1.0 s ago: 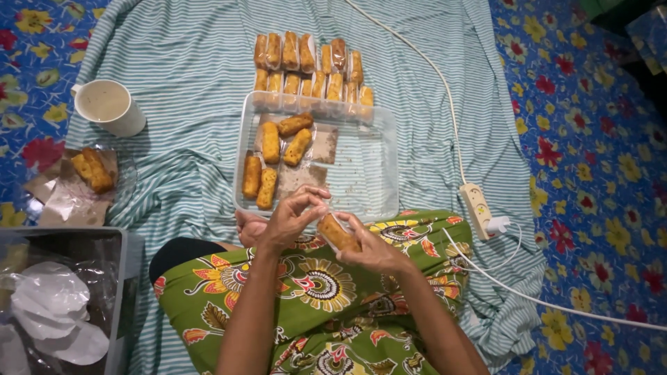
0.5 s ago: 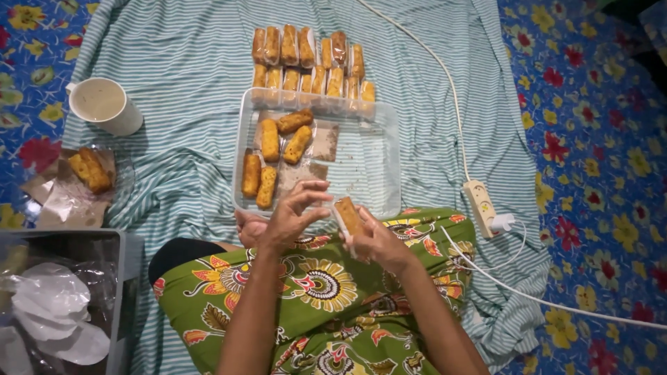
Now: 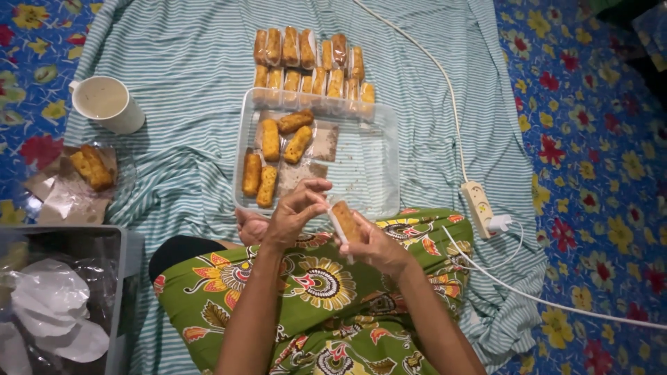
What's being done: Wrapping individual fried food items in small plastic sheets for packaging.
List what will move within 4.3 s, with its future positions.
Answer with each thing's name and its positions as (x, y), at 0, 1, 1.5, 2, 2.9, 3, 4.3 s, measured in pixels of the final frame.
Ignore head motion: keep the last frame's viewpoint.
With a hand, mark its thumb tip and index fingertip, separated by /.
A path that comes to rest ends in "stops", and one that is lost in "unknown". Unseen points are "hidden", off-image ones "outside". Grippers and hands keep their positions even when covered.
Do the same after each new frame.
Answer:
plastic-wrapped fried roll: (345, 223) (346, 216) (344, 221) (346, 228) (341, 223) (338, 222) (347, 188)
left hand: (326, 207)/(327, 206) (326, 201)/(327, 192) (321, 197)/(322, 197) (318, 198)/(319, 202) (331, 212)/(326, 204) (325, 203)/(320, 201) (341, 211)/(328, 186)
right hand: (342, 250)/(336, 213) (340, 240)/(337, 207) (340, 246)/(336, 212) (339, 255)/(337, 218) (333, 251)/(333, 215) (339, 232)/(332, 214) (349, 191)/(351, 177)

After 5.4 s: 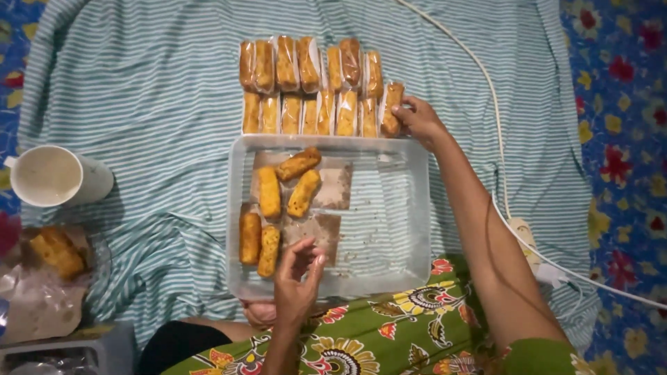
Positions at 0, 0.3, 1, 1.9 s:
left hand: (322, 260)/(314, 239) (321, 259)/(313, 239) (319, 257)/(314, 243) (263, 293)/(316, 251)
right hand: (393, 107)/(392, 103) (387, 112)/(388, 109) (396, 116)/(406, 97) (320, 243)/(326, 214)

